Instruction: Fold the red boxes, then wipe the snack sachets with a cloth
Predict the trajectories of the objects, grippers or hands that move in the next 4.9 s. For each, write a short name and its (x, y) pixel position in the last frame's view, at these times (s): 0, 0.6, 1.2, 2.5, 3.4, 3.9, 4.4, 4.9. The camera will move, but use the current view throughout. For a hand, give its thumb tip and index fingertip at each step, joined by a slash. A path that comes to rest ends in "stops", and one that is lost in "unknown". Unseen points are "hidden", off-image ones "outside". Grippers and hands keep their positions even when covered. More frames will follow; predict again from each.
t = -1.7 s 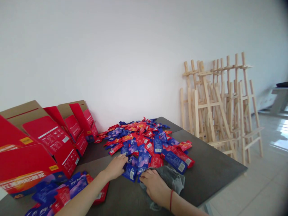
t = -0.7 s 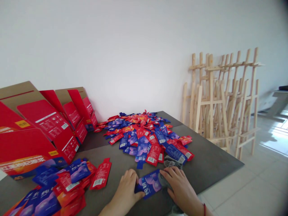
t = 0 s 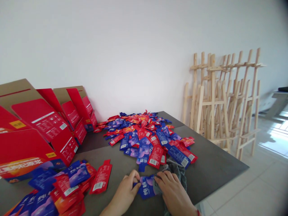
grey-green cloth: (175, 180) (171, 181) (178, 182) (178, 182) (173, 182) (184, 181) (181, 185) (185, 182)
blue snack sachet: (148, 187) (145, 185) (149, 185) (147, 182) (143, 191) (152, 189) (149, 190) (149, 184)
left hand: (139, 185)/(140, 183) (142, 181)/(143, 181) (140, 181)/(142, 177) (138, 180)/(141, 170) (142, 192)/(143, 196) (141, 191)/(143, 195) (143, 193)/(142, 197) (136, 181)/(138, 185)
right hand: (160, 188)/(154, 179) (155, 189)/(149, 182) (175, 189)/(162, 175) (165, 192)/(153, 186) (153, 201)/(144, 191) (172, 191)/(160, 179) (158, 196)/(154, 192) (180, 202)/(161, 180)

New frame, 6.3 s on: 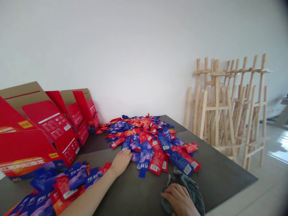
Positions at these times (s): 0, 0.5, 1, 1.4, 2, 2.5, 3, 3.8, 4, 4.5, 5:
grey-green cloth: (185, 190) (185, 191) (176, 179) (178, 190) (182, 195) (177, 193) (181, 191) (186, 190) (182, 189) stops
blue snack sachet: (135, 157) (139, 178) (151, 198) (148, 203) (150, 198) (146, 187) (154, 182) (155, 190) (152, 192) (151, 190) (133, 190)
left hand: (128, 157)/(131, 157) (132, 191)/(139, 185) (143, 214)/(145, 209) (130, 215)/(132, 203) (144, 194)/(141, 193) (143, 184)/(141, 186) (141, 190)/(145, 190) (142, 197)/(148, 199) (141, 196)/(147, 200) (134, 190)/(142, 194) unknown
right hand: (177, 212)/(161, 197) (177, 213)/(160, 197) (155, 180)/(147, 166) (176, 203)/(160, 180) (171, 208)/(157, 188) (157, 203)/(147, 196) (178, 188)/(166, 171) (175, 188)/(164, 174) (171, 195)/(156, 178) stops

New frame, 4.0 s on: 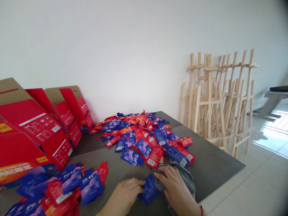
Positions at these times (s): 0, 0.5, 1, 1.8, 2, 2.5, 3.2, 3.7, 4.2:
grey-green cloth: (179, 182) (180, 182) (179, 181) (179, 181) (179, 181) (180, 182) (184, 182) (175, 184) (176, 188)
blue snack sachet: (150, 188) (149, 187) (131, 188) (103, 190) (97, 191) stops
blue snack sachet: (131, 157) (131, 157) (131, 157) (131, 157) (128, 155) (146, 193) (150, 198) (145, 195) (146, 193)
left hand: (138, 193)/(145, 195) (132, 188)/(139, 191) unknown
right hand: (168, 188)/(154, 174) (168, 188)/(155, 174) (167, 190)/(155, 175) (167, 189)/(155, 176) (168, 188)/(155, 175) (170, 187)/(157, 173) (173, 190)/(160, 179) (156, 193)/(148, 185) (158, 205)/(148, 204)

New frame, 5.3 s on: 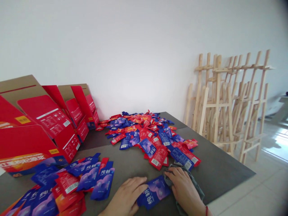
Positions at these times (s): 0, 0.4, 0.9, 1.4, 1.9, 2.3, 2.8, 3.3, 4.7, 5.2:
grey-green cloth: (185, 184) (186, 184) (186, 183) (186, 183) (185, 181) (186, 183) (186, 185) (177, 186) (176, 185) (184, 185)
blue snack sachet: (154, 191) (128, 178) hidden hidden hidden (99, 183) stops
blue snack sachet: (148, 148) (148, 148) (148, 148) (148, 148) (144, 156) (156, 193) (157, 191) (147, 197) (147, 183) (152, 182)
left hand: (132, 203)/(148, 192) (124, 167)/(124, 172) (118, 173)/(118, 162) (127, 161)/(132, 156) (138, 154)/(142, 155) (145, 177)/(154, 177) (155, 211)/(151, 190) (147, 197)/(148, 191) (142, 186)/(145, 180) (144, 183)/(143, 180)
right hand: (176, 186)/(164, 174) (175, 187)/(163, 173) (174, 186)/(162, 174) (174, 186)/(162, 174) (174, 187)/(162, 174) (174, 187)/(163, 174) (175, 186)/(163, 173) (160, 197)/(148, 188) (154, 199)/(147, 197) (172, 187)/(158, 173)

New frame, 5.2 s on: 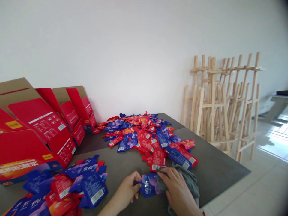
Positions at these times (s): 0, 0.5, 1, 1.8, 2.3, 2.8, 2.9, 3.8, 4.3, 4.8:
grey-green cloth: (182, 185) (184, 184) (174, 188) (177, 189) (184, 186) (185, 187) (184, 187) (184, 186) (177, 183) (178, 185)
blue snack sachet: (150, 185) (152, 184) (143, 194) (147, 194) (137, 188) (126, 178) (124, 177) (108, 163) stops
red snack sachet: (158, 161) (158, 161) (158, 161) (158, 161) (158, 161) (158, 161) (158, 161) (151, 188) (155, 174) (149, 183)
left hand: (142, 186)/(141, 183) (138, 183)/(139, 182) (136, 195)/(143, 196) (135, 194)/(142, 195) (129, 173)/(126, 175) (115, 161)/(117, 157) (139, 166)/(140, 159) (145, 184)/(154, 170) (144, 181)/(150, 182) (144, 193)/(142, 186)
right hand: (170, 188)/(156, 175) (173, 184)/(161, 173) (157, 201)/(146, 190) (155, 200)/(149, 195) (174, 196)/(161, 181) (172, 197)/(160, 182) (173, 197)/(160, 182) (174, 197)/(161, 184) (178, 189)/(166, 174) (165, 198)/(150, 182)

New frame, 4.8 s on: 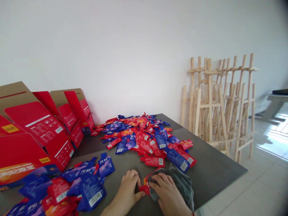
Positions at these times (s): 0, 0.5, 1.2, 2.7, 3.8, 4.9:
grey-green cloth: (176, 186) (183, 186) (184, 184) (181, 184) stops
red snack sachet: (148, 185) (150, 182) (151, 186) (130, 182) (109, 189) (109, 189)
blue snack sachet: (121, 147) (121, 147) (121, 147) (121, 147) (122, 148) (147, 186)
left hand: (142, 194)/(140, 188) (140, 184)/(138, 186) (136, 188)/(137, 186) (117, 174)/(126, 176) (123, 153)/(117, 151) (137, 174)/(140, 165)
right hand: (163, 199)/(148, 184) (169, 192)/(157, 176) (169, 185)/(159, 174) (169, 188)/(158, 175) stops

